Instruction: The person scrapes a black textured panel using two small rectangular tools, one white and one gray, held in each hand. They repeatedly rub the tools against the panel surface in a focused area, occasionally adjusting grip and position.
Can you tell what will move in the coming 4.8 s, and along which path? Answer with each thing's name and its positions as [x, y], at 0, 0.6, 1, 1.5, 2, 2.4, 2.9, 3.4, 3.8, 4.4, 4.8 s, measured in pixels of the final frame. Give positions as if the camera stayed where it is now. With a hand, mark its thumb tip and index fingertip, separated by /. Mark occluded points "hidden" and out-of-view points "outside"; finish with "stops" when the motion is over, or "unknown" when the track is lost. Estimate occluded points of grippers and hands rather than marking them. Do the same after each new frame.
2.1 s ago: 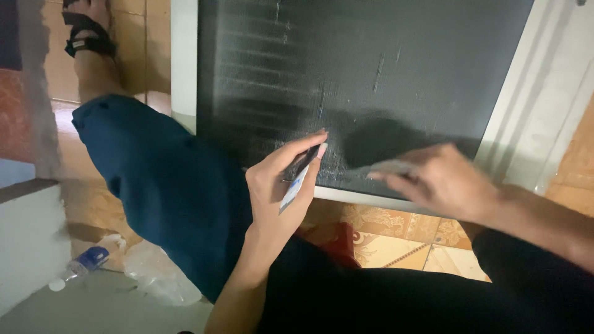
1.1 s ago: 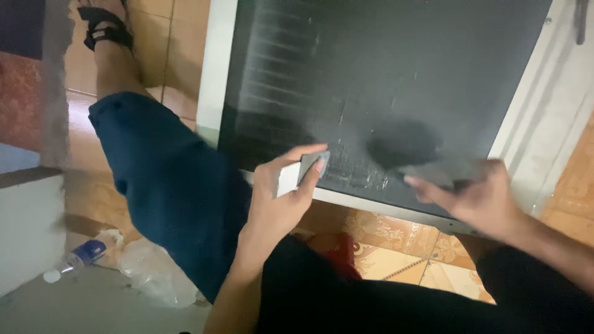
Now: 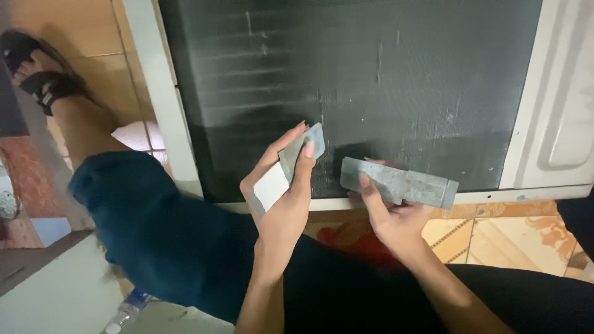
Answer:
metal scraper blade with white end: [284, 169] [287, 164] [292, 164] [298, 167] [317, 174] [295, 194] [297, 172] [299, 170] stops
gray metal scraper blade: [399, 183] [394, 185] [392, 184] [393, 183] [389, 179] [390, 178] [392, 182] [377, 167] [373, 163] [373, 166] [366, 164]
left hand: [310, 151]/[305, 129] [310, 146]/[305, 126] [312, 142]/[308, 123] [316, 146]/[315, 124] [329, 156]/[336, 141] [316, 174]/[310, 153] [316, 157]/[309, 130] stops
right hand: [359, 182]/[371, 171] [357, 185]/[369, 172] [357, 183]/[372, 171] [357, 182]/[371, 169] [359, 179]/[365, 169] [361, 176]/[366, 162] [356, 182]/[364, 165] [345, 170]/[351, 162] [342, 166]/[349, 159] [341, 166]/[348, 159] [340, 160]/[342, 157]

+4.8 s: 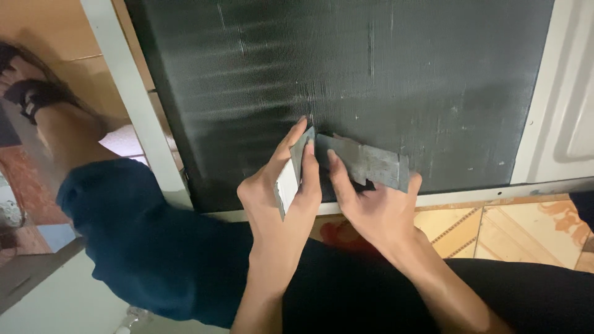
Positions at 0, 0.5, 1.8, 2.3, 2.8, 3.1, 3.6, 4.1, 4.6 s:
metal scraper blade with white end: [292, 171] [294, 172] [294, 173] [296, 174] [297, 175] [298, 174] [300, 174] [302, 174] [274, 195]
gray metal scraper blade: [363, 161] [365, 159] [376, 154] [371, 157] [361, 162] [372, 154] [370, 155] [398, 150] [391, 151]
left hand: [308, 154]/[298, 126] [311, 154]/[301, 127] [308, 150]/[297, 126] [310, 152]/[300, 122] [311, 159]/[301, 132] [312, 154]/[307, 140] [315, 156]/[307, 130] [318, 158]/[304, 129] [295, 177]/[284, 147]
right hand: [335, 158]/[337, 155] [337, 159]/[340, 169] [342, 151]/[344, 140] [340, 150]/[345, 138] [337, 161]/[341, 161] [341, 157]/[339, 151] [339, 156]/[338, 154] [361, 150]/[363, 151] [353, 154]/[360, 147]

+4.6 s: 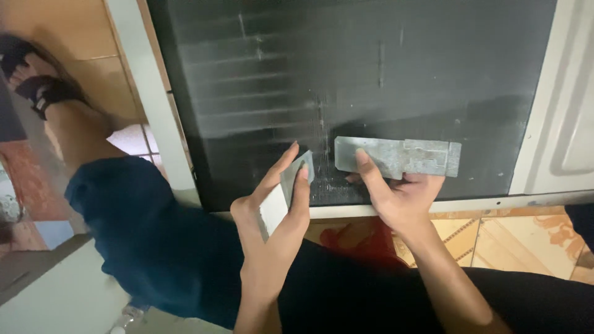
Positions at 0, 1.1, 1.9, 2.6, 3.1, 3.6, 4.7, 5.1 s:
metal scraper blade with white end: [283, 195] [297, 195] [306, 197] [305, 194] [308, 197] [320, 204] [280, 227] [306, 208]
gray metal scraper blade: [397, 157] [376, 185] [367, 189] [368, 182] [369, 185] [404, 172] [411, 182] [394, 181]
left hand: [304, 178]/[294, 149] [314, 182]/[305, 153] [319, 183]/[310, 151] [321, 180]/[311, 150] [321, 180]/[314, 154] [323, 184]/[316, 153] [304, 199]/[288, 176] [325, 183]/[312, 159]
right hand: [361, 158]/[367, 152] [345, 182]/[355, 180] [341, 178]/[345, 185] [343, 178]/[342, 176] [343, 182]/[341, 185] [371, 165]/[376, 166] [374, 177]/[381, 170] [359, 173]/[367, 168]

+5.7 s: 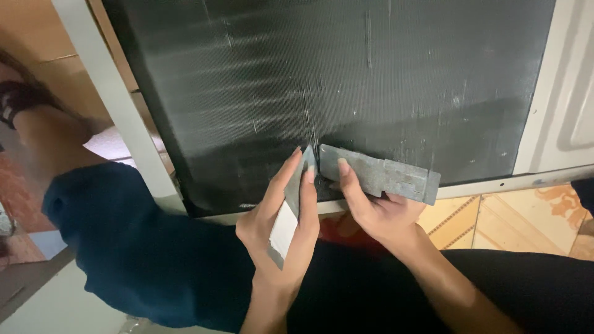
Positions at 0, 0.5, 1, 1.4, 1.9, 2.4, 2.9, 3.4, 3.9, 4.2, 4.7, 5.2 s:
metal scraper blade with white end: [291, 209] [297, 208] [320, 196] [312, 209] [311, 221] [315, 216] [313, 220] [316, 220] [315, 221] [319, 228] stops
gray metal scraper blade: [379, 174] [378, 174] [376, 169] [375, 170] [375, 172] [355, 183] [366, 178] [385, 180] [382, 185] [374, 187] [358, 192] [365, 197]
left hand: [308, 177]/[293, 156] [311, 177]/[296, 152] [327, 183]/[316, 150] [323, 192]/[311, 162] [319, 197]/[307, 167] [320, 208]/[307, 165] [321, 204]/[310, 168] [324, 202]/[316, 178] [325, 208]/[316, 188] [327, 212]/[318, 192] [328, 215]/[319, 188] [323, 211]/[317, 190]
right hand: [344, 167]/[350, 166] [343, 168]/[349, 162] [345, 163]/[351, 155] [343, 168]/[352, 157] [341, 162]/[349, 156] [333, 179]/[335, 174] [334, 177]/[331, 180] [351, 182]/[349, 172] [351, 179]/[350, 179] [343, 183]/[350, 176] [335, 182]/[337, 173] [338, 194]/[342, 207]

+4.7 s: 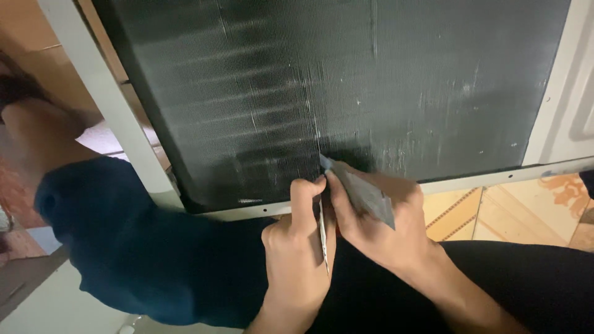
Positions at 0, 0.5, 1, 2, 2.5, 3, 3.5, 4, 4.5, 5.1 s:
metal scraper blade with white end: [322, 227] [318, 229] [320, 232] [303, 227] [233, 223] [182, 221] [264, 219] [270, 217] [277, 219] [277, 219]
gray metal scraper blade: [359, 191] [367, 196] [376, 199] [428, 170] [432, 169] [399, 235] [397, 196] [392, 200] stops
left hand: [328, 215]/[319, 187] [323, 211]/[317, 189] [327, 214]/[319, 190] [327, 224]/[304, 197] [260, 211]/[223, 197] [195, 218]/[150, 208] [285, 211]/[276, 185] [290, 210]/[280, 186] [295, 210]/[285, 186] [293, 213]/[287, 186]
right hand: [335, 180]/[337, 172] [338, 193]/[342, 207] [346, 195]/[343, 192] [390, 164]/[397, 163] [389, 168]/[395, 158] [396, 225]/[399, 224] [376, 204]/[383, 190] [367, 205]/[371, 196] [363, 206]/[365, 199] [361, 206]/[365, 196]

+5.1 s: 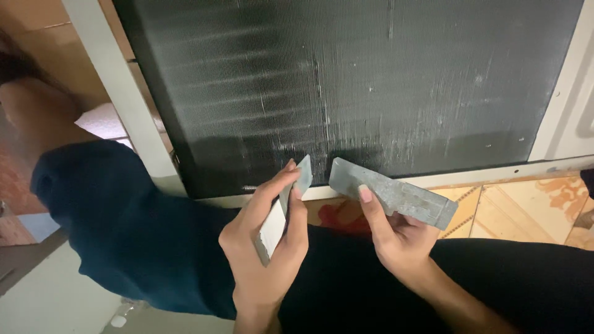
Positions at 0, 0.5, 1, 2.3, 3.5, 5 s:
metal scraper blade with white end: [281, 209] [311, 219] [309, 222] [312, 214] [315, 213] [309, 214]
gray metal scraper blade: [393, 193] [388, 196] [377, 193] [369, 192] [361, 193] [363, 181]
left hand: [298, 203]/[293, 174] [319, 206]/[316, 168] [328, 205]/[316, 161] [322, 240]/[312, 196] [318, 241]/[314, 194] [313, 234]/[303, 195]
right hand: [365, 198]/[369, 188] [359, 197]/[363, 190] [349, 194]/[356, 184] [343, 192]/[352, 188] [339, 189]/[346, 191] [341, 184]/[337, 183]

